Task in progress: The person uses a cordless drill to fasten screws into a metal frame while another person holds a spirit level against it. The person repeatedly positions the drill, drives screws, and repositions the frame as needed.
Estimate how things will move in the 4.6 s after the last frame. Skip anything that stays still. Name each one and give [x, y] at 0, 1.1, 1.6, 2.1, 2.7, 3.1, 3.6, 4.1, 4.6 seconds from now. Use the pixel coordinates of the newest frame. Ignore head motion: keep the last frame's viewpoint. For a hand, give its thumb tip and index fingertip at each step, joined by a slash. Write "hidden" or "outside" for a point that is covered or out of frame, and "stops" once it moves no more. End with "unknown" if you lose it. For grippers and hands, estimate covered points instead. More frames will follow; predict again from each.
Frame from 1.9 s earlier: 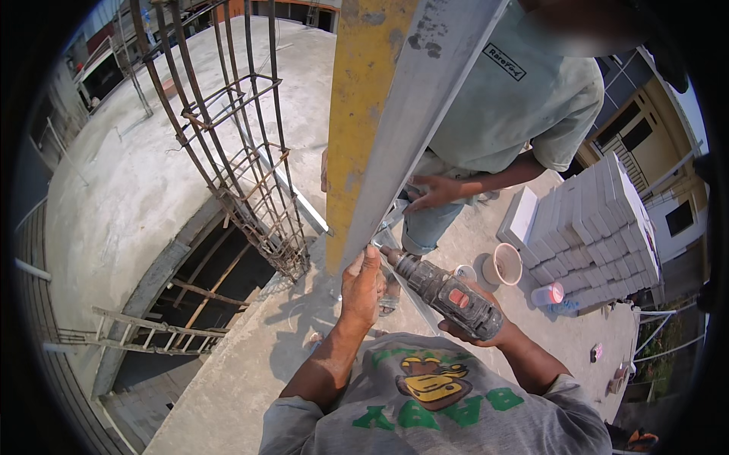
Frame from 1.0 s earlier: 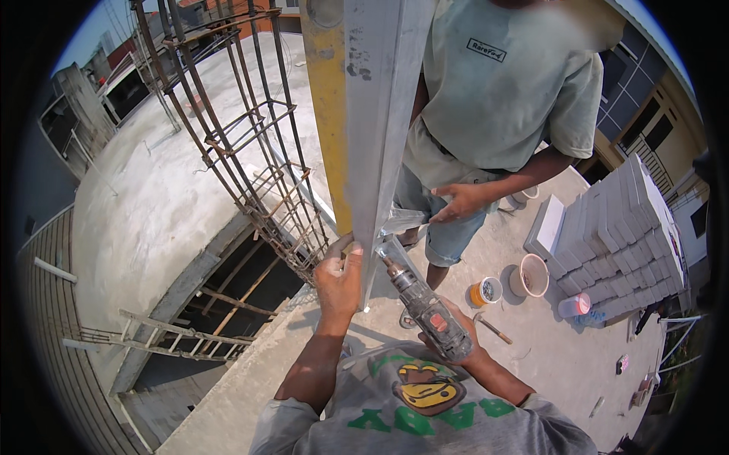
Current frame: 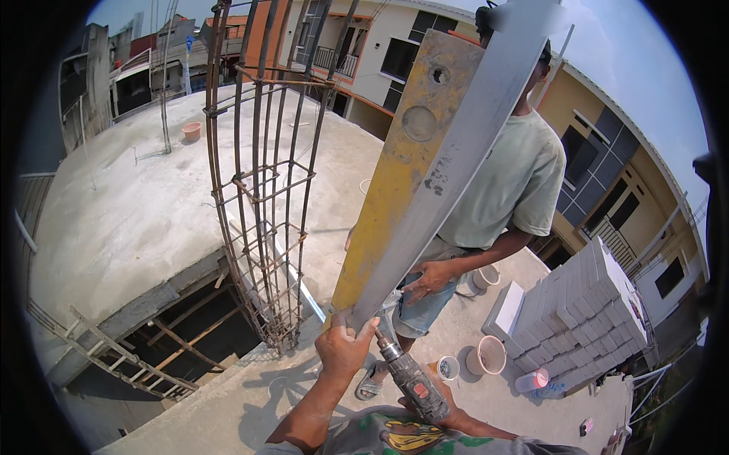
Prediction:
grey cordless drill: [415, 383] [425, 386] [431, 378] [426, 381] [431, 385] [433, 387] [429, 387] [424, 391] [417, 394]
right hand: [398, 403]/[407, 369] [409, 409]/[420, 374] [417, 404]/[425, 366] [414, 404]/[422, 368] [420, 407]/[424, 373] [421, 408]/[427, 370] [416, 409]/[424, 373] [416, 410]/[415, 378] [402, 420]/[411, 379]

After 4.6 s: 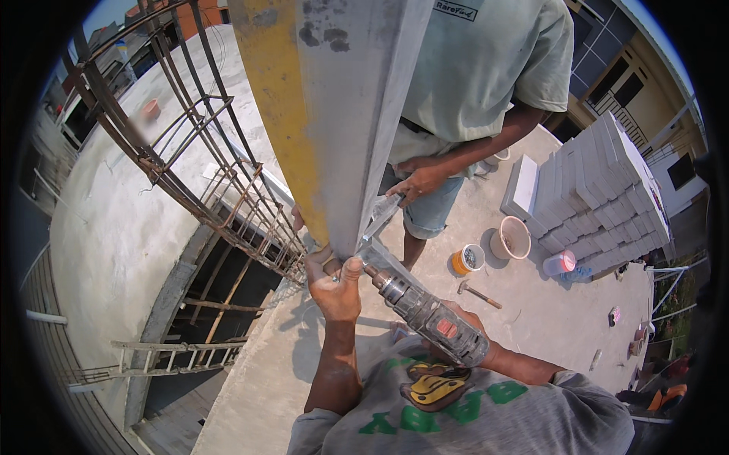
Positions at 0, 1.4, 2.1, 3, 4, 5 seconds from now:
grey cordless drill: [436, 321] [417, 336] [412, 348] [411, 353] [421, 338] [442, 323]
left hand: [358, 259]/[329, 246] [345, 267]/[314, 246] [344, 263]/[306, 245] [343, 267]/[318, 267] [336, 278]/[313, 275] [347, 272]/[332, 280]
right hand: [425, 353]/[427, 302] [416, 367]/[410, 322] [407, 357]/[415, 322] [410, 363]/[403, 335] [424, 335]/[421, 314] [455, 318]/[439, 289]

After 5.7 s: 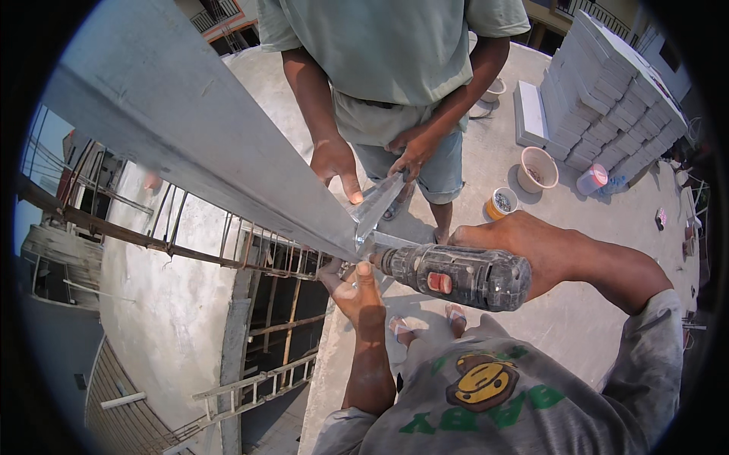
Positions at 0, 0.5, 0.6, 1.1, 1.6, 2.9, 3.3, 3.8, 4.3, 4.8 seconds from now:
grey cordless drill: [456, 274] [457, 278] [458, 277] [461, 276] [460, 277] [462, 273] [465, 257] [468, 259] [463, 278] [472, 285]
left hand: [363, 266]/[343, 252] [363, 253]/[344, 249] [362, 254]/[342, 248] [364, 257]/[345, 251] [360, 257]/[342, 250] [362, 262]/[339, 256] [361, 255]/[340, 251] [365, 254]/[343, 252] [367, 256]/[348, 252] [373, 254]/[350, 250]
right hand: [485, 315]/[466, 259] [487, 300]/[472, 262] [487, 298]/[472, 262] [489, 286]/[474, 256] [487, 288]/[469, 255] [487, 289]/[468, 254] [462, 307]/[456, 280] [466, 313]/[453, 272] [458, 322]/[458, 277] [457, 321]/[458, 298]

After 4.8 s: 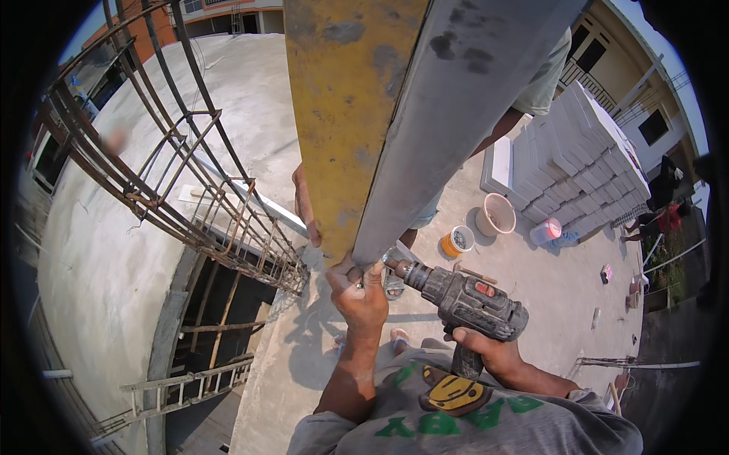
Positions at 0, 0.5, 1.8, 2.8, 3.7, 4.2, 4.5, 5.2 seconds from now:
grey cordless drill: [469, 301] [474, 301] [484, 322] [531, 320] [498, 312] [505, 301] [522, 270] [500, 280]
silver metal channel brace: [406, 251] [406, 251] [406, 251] [406, 251] [446, 260] [436, 252] [464, 292] [421, 248]
left hand: [376, 262]/[348, 255] [377, 261]/[354, 259] [372, 299]/[374, 301] [418, 323]/[416, 322] [380, 249]/[424, 224] [407, 234]/[421, 228] [413, 236]/[425, 231] [397, 236]/[413, 231]
right hand: [454, 334]/[453, 313] [456, 344]/[453, 304] [478, 356]/[478, 334] [525, 349]/[519, 326] [488, 350]/[487, 323] [500, 343]/[495, 305] [524, 320]/[511, 278] [498, 319]/[497, 285]

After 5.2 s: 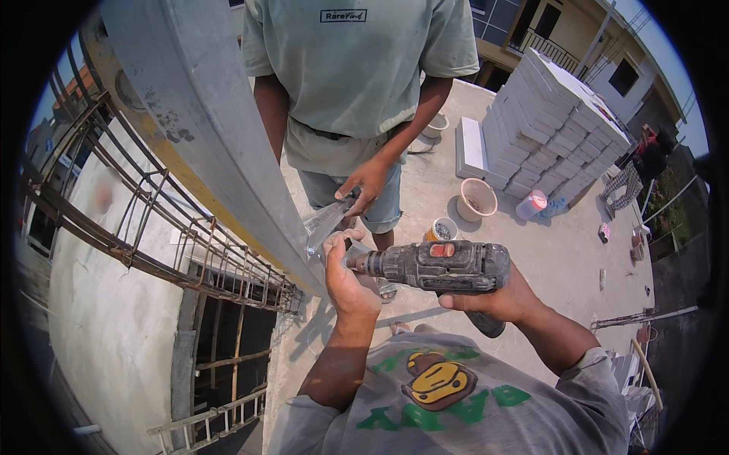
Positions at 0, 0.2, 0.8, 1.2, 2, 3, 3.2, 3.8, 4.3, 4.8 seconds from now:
grey cordless drill: [442, 266] [447, 257] [458, 288] [466, 291] [416, 293] [402, 262] [401, 261] [406, 257] stops
silver metal channel brace: [360, 250] [399, 278] [381, 251] [383, 253] [367, 281] stops
left hand: [336, 243]/[351, 235] [338, 239]/[355, 233] [350, 239]/[367, 232] [347, 239]/[368, 233] [329, 282]/[334, 263] [324, 273]/[325, 277] [332, 284]/[295, 296] [352, 261]/[297, 268] [350, 255]/[296, 261] [359, 257]/[302, 264]
right hand: [444, 307]/[442, 272] [447, 292]/[447, 260] [456, 333]/[445, 297] [463, 335]/[452, 300] [422, 327]/[412, 296] [409, 286]/[395, 260] [406, 284]/[392, 258] [409, 281]/[399, 259] [407, 279]/[399, 254] [407, 283]/[403, 248]

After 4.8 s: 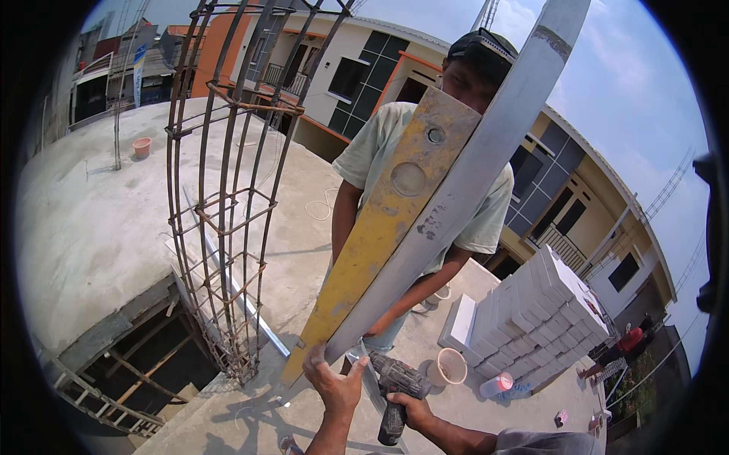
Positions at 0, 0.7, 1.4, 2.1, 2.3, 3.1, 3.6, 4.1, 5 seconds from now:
grey cordless drill: [398, 383] [399, 385] [430, 401] [439, 408] [439, 414] [414, 404] [413, 390] stops
left hand: [365, 362]/[322, 344] [362, 359]/[320, 340] [363, 366]/[326, 347] [363, 360]/[326, 346] [363, 359]/[327, 345] [355, 357]/[322, 343] [349, 359]/[317, 343] [343, 358]/[314, 340] [342, 361]/[312, 346]
right hand: [388, 399]/[394, 373] [390, 400]/[396, 375] [412, 422]/[418, 401] [421, 434]/[426, 408] [421, 440]/[425, 416] [400, 432]/[398, 407] [411, 416]/[396, 391] [403, 420]/[393, 391] [406, 414]/[393, 390]

